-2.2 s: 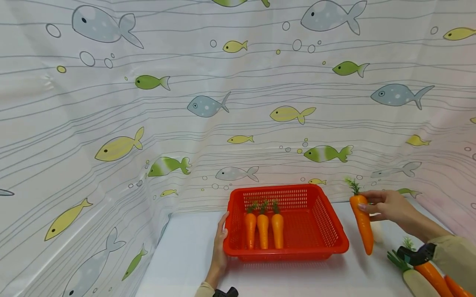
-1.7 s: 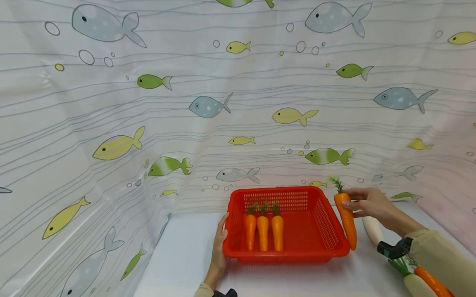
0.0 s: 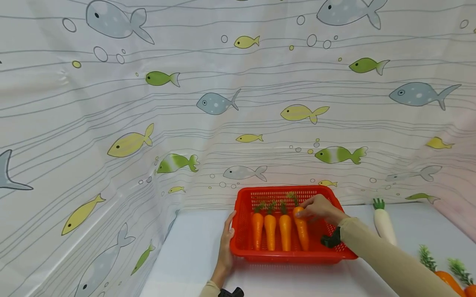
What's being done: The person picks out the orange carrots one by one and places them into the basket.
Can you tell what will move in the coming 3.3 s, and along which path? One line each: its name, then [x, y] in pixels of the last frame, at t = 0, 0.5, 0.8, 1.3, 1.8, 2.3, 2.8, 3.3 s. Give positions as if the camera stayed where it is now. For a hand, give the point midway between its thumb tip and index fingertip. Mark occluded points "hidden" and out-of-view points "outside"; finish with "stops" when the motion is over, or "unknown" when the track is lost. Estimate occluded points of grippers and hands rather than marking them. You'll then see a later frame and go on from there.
right hand: [294, 212] [294, 217] [294, 222] [293, 223] [292, 223] [291, 221] [291, 221] [298, 214]

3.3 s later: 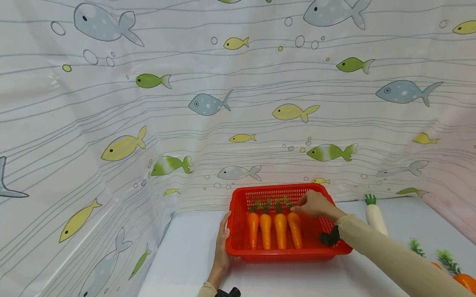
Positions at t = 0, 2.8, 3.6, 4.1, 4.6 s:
orange toy carrot: [438, 268] [432, 272] [408, 242] [399, 229] [380, 223]
right hand: [292, 212] [414, 256] [400, 230] [393, 215] [378, 206]

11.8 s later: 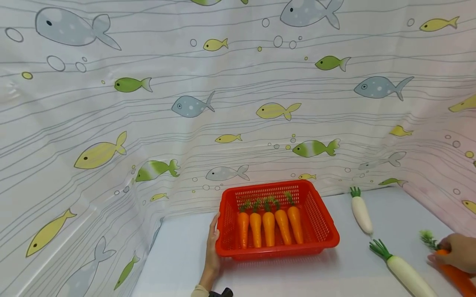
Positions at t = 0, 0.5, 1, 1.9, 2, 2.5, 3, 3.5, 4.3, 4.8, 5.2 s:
orange toy carrot: hidden hidden [397, 236] [340, 205] [335, 204] [311, 204] [308, 216] stops

